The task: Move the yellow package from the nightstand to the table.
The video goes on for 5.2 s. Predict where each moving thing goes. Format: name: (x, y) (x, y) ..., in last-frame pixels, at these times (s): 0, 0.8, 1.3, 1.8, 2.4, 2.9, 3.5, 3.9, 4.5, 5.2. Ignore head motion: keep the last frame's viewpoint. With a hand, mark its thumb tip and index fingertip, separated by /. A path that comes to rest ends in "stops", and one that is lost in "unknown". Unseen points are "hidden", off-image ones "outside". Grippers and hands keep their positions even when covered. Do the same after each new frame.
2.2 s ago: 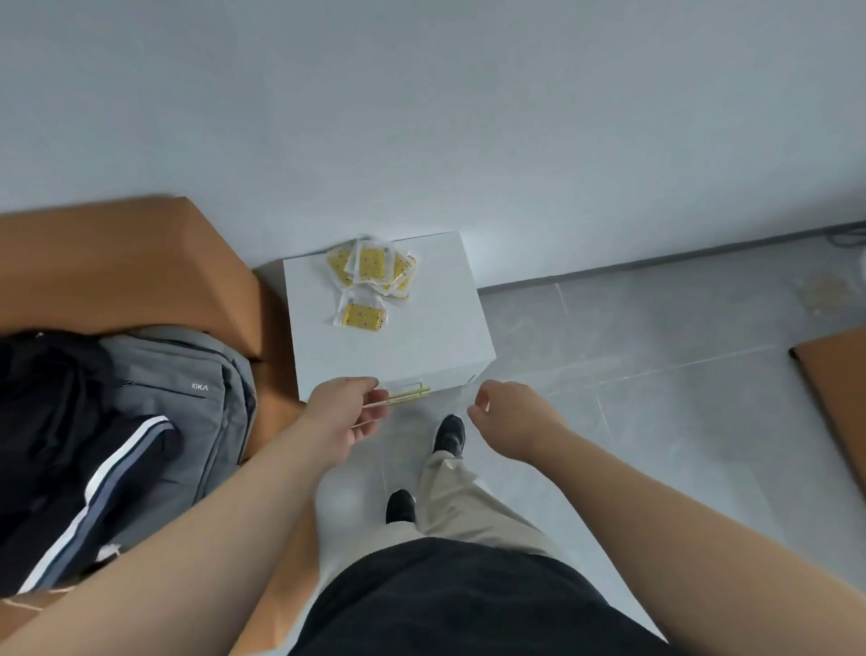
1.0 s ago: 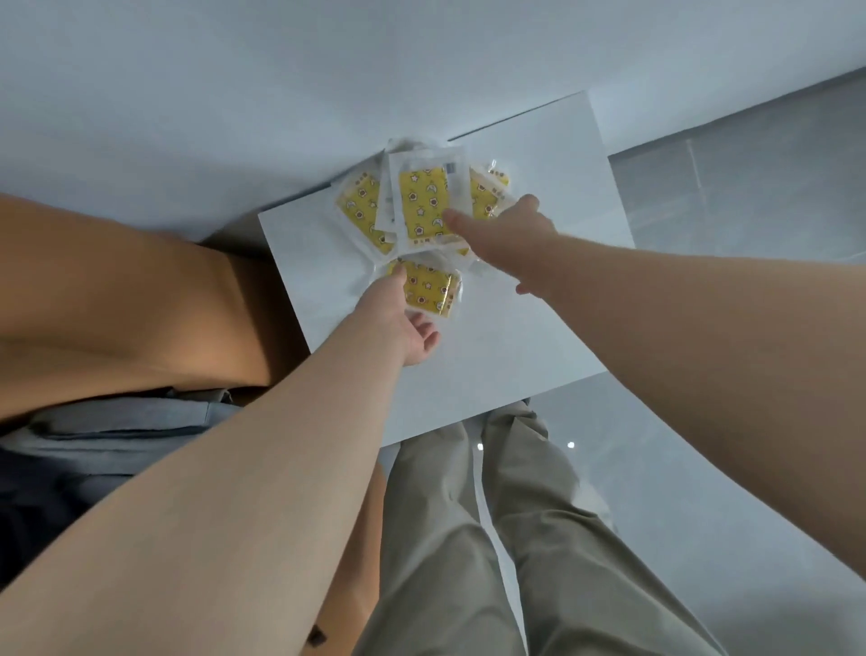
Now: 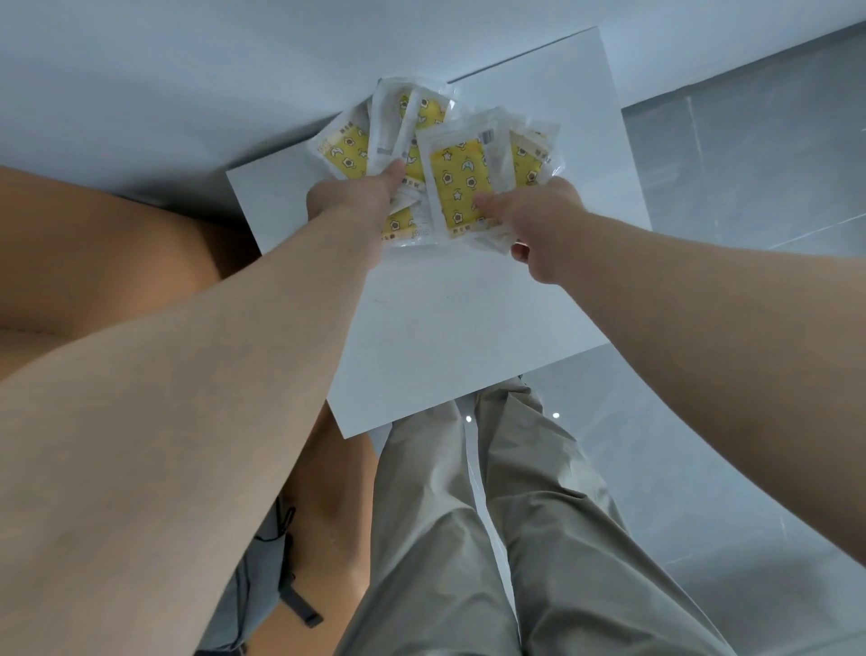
bunch of yellow packets: (382, 165) (360, 184) outside outside outside outside outside outside outside outside
bunch of yellow packets: (480, 176) (632, 212) outside outside outside outside outside outside outside outside
left hand: (402, 158)/(377, 187) (359, 189)/(323, 201) (814, 91)/(700, 72) outside outside outside outside outside outside outside
right hand: (472, 194)/(509, 188) (578, 249)/(609, 222) outside outside outside outside outside outside outside outside

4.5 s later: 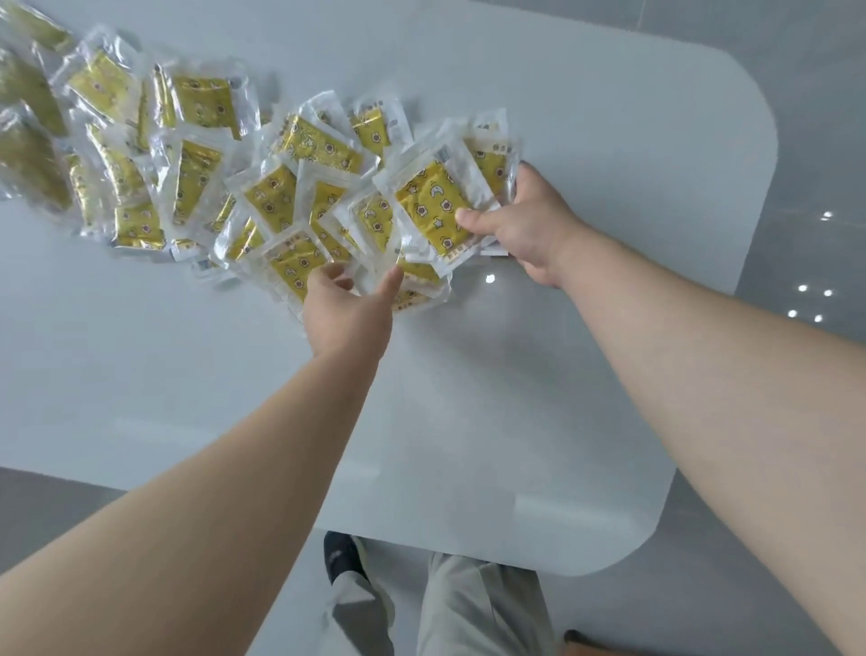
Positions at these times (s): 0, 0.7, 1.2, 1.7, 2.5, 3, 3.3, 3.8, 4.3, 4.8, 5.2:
bunch of yellow packets: (449, 193) (403, 215) stops
left hand: (395, 257)/(343, 263) (250, 414)/(247, 408) outside outside outside outside outside outside outside outside outside
right hand: (456, 227)/(474, 194) (390, 323)/(456, 281) outside outside outside outside unknown

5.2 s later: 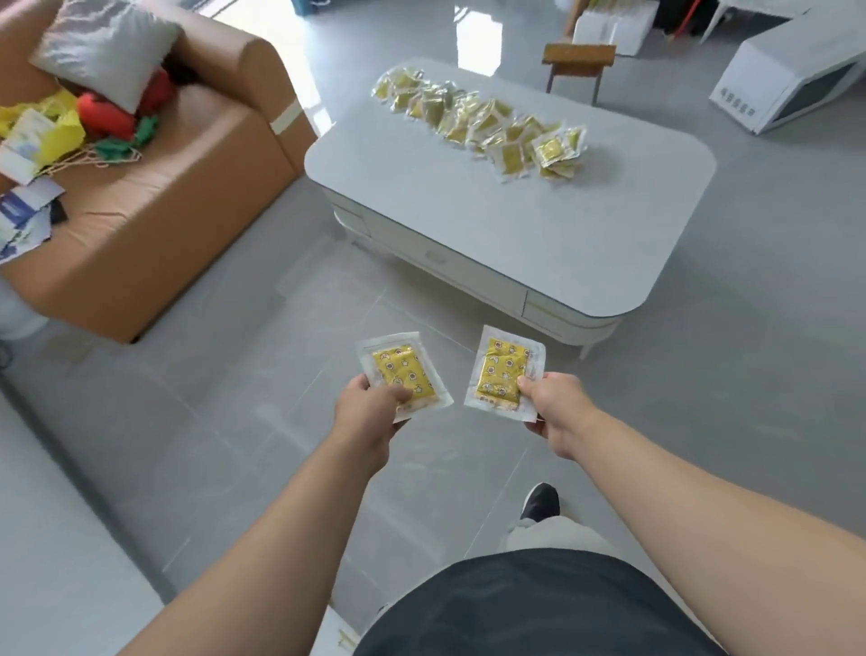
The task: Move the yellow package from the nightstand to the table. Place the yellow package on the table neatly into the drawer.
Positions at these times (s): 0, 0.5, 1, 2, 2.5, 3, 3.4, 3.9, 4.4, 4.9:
yellow packet: (403, 376) (541, 241) (539, 165) (532, 163) stops
yellow packet: (503, 371) (634, 271) (600, 192) (588, 180) stops
left hand: (408, 396)/(401, 373) (541, 247)/(531, 238) (531, 166)/(524, 160) (542, 153)/(537, 150) (698, 127)/(704, 123) (833, 39)/(830, 39) (781, 30)/(781, 31) outside outside outside
right hand: (520, 382)/(514, 380) (643, 273)/(647, 276) (613, 191)/(608, 194) (610, 156)/(609, 168) (740, 125)/(732, 157) outside outside outside outside outside

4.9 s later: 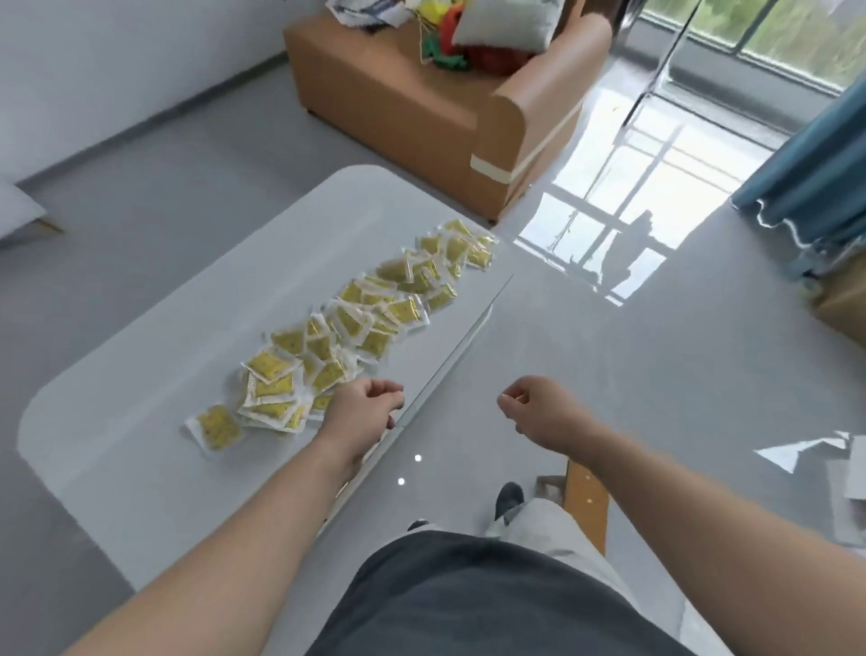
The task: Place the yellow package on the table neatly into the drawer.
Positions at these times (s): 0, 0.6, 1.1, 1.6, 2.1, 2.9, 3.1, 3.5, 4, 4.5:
white drawer with metal handle: (426, 392) (426, 392) (426, 392) (426, 392) (452, 430) (466, 439) (470, 445) (472, 452) (465, 451) (465, 451)
left hand: (397, 396)/(401, 392) (424, 400)/(421, 394) (440, 427)/(440, 426) (419, 433)/(404, 417) (432, 425)/(428, 428) (430, 428)/(425, 454) (437, 434)/(435, 458) (448, 438)/(449, 463) (428, 373)/(408, 366) (423, 373)/(395, 367)
right hand: (500, 395)/(502, 406) (464, 321)/(467, 328) (448, 390)/(448, 394) (430, 415)/(411, 407) (446, 425)/(437, 426) (452, 406)/(460, 406) (461, 407)/(469, 411) (464, 411)/(473, 419) (436, 346)/(426, 335) (427, 354)/(426, 338)

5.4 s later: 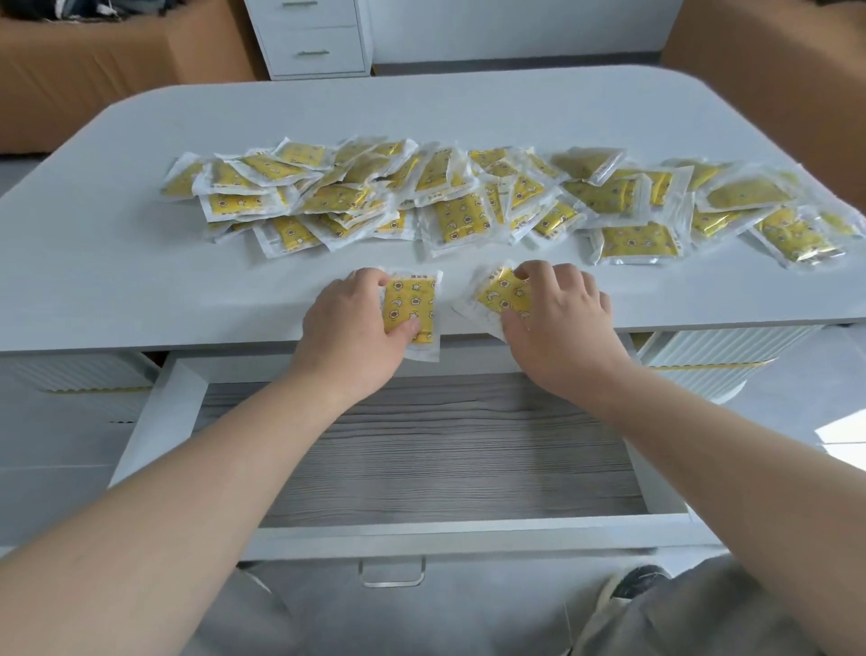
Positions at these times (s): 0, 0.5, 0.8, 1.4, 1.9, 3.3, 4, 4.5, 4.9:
yellow packet: (409, 310) (408, 305) (408, 303) (482, 403) (486, 422) (588, 467) stops
yellow packet: (503, 292) (524, 292) (554, 319) (597, 443) (602, 470) (618, 467) stops
yellow packet: (460, 216) (460, 216) (460, 216) (460, 216) (460, 216) (460, 216) (440, 255) (439, 308) (433, 313)
yellow packet: (637, 241) (637, 241) (637, 241) (637, 241) (637, 241) (637, 241) (556, 276) (531, 298) (526, 320)
left hand: (416, 318)/(382, 275) (421, 322)/(378, 262) (424, 323)/(373, 250) (480, 392)/(472, 377) (479, 408)/(475, 400) (456, 324)/(458, 321) (466, 294)/(440, 250) (441, 306)/(439, 282) (449, 317)/(422, 248)
right hand: (509, 309)/(521, 272) (520, 311)/(535, 284) (541, 324)/(566, 301) (588, 430)/(581, 411) (609, 439)/(590, 429) (531, 373)/(524, 389) (527, 299)/(538, 300) (516, 310)/(548, 248) (525, 316)/(527, 264)

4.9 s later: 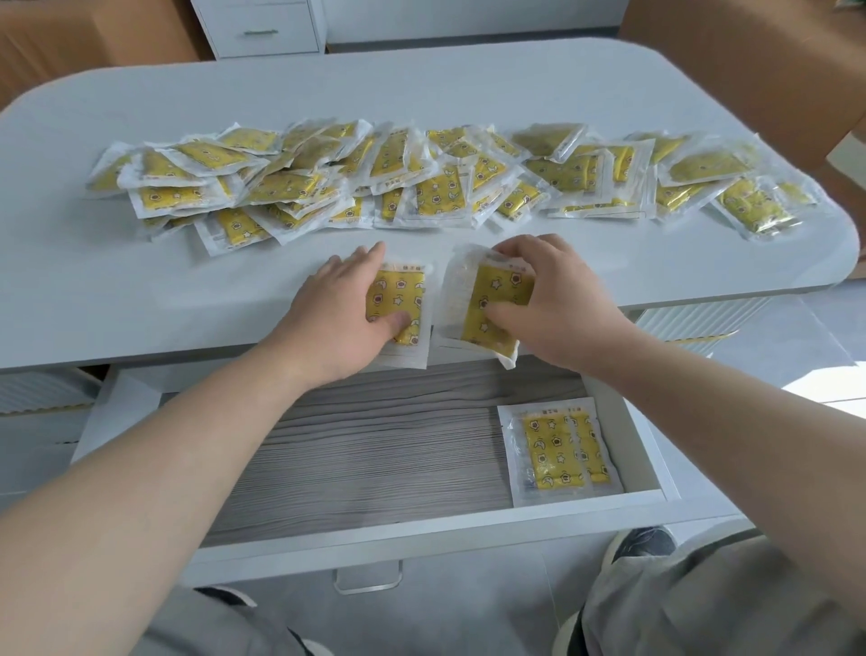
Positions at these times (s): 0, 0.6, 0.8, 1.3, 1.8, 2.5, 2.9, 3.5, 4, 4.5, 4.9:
yellow packet: (395, 306) (427, 370) (436, 422) (462, 461) (473, 463) stops
yellow packet: (492, 307) (521, 458) (529, 466) stops
yellow packet: (284, 187) (284, 187) (284, 187) (284, 187) (284, 187) (284, 187) (284, 187) (288, 231) (322, 266) (339, 276) (333, 271)
yellow packet: (440, 191) (440, 191) (440, 191) (440, 191) (440, 191) (440, 191) (440, 191) (442, 232) (434, 283) (452, 276) (438, 305)
left hand: (411, 309)/(378, 236) (427, 350)/(437, 318) (432, 404)/(442, 373) (454, 453)/(451, 414) (445, 468)/(446, 408) (424, 353)/(431, 362) (355, 273)/(323, 228) (351, 293)/(317, 266) (318, 289)/(298, 248) (335, 295)/(316, 260) (335, 298)/(316, 231)
right hand: (490, 304)/(489, 248) (530, 434)/(521, 430) (541, 437)/(513, 415) (544, 399)/(533, 399) (537, 407)/(530, 408) (529, 317)/(495, 334) (481, 265)/(485, 222) (418, 283)/(447, 269) (428, 297)/(446, 255) (451, 303)/(463, 210) (449, 296)/(456, 245)

